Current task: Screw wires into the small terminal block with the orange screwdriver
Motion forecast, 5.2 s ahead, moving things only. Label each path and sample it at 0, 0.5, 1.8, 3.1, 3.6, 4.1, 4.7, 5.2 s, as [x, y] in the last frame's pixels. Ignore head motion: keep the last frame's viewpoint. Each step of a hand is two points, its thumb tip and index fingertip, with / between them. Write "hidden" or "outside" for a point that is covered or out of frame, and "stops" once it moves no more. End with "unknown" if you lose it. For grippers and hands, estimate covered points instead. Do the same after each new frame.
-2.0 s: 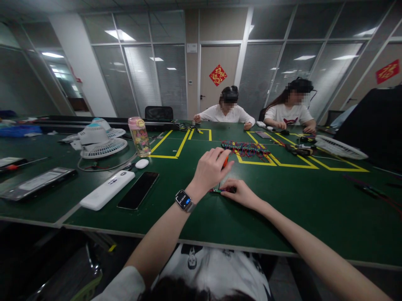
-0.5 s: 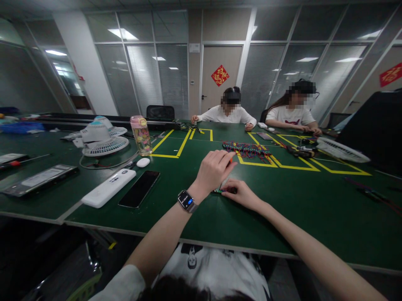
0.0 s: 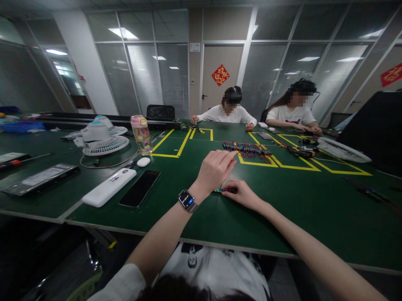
orange-handled screwdriver: [222, 179] [222, 180] [227, 169] stops

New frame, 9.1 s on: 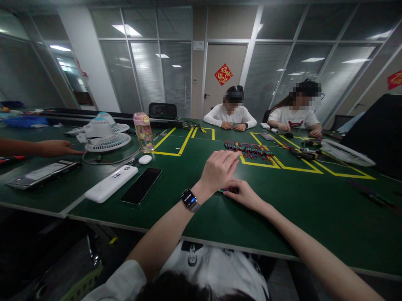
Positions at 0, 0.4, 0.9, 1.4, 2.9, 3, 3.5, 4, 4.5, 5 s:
orange-handled screwdriver: [229, 170] [228, 169] [228, 167] [224, 171] [223, 176] [223, 176] [226, 170] stops
left hand: [237, 162]/[241, 154] [235, 161]/[242, 153] [236, 161]/[243, 156] [231, 161]/[235, 157] [231, 163]/[236, 153] [233, 164]/[235, 154] [235, 165]/[242, 158] [229, 156]/[237, 153] stops

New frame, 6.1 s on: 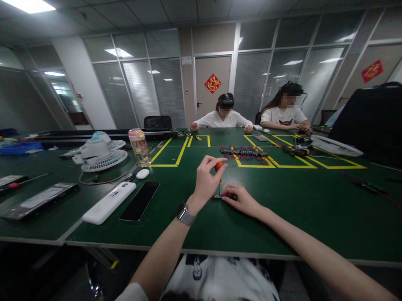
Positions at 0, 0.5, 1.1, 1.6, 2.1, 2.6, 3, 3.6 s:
left hand: [225, 165]/[227, 160] [226, 166]/[228, 160] [224, 165]/[229, 157] [223, 164]/[229, 157] [222, 164]/[230, 157] [221, 163]/[226, 154] [217, 161]/[224, 153] [221, 163]/[225, 157]

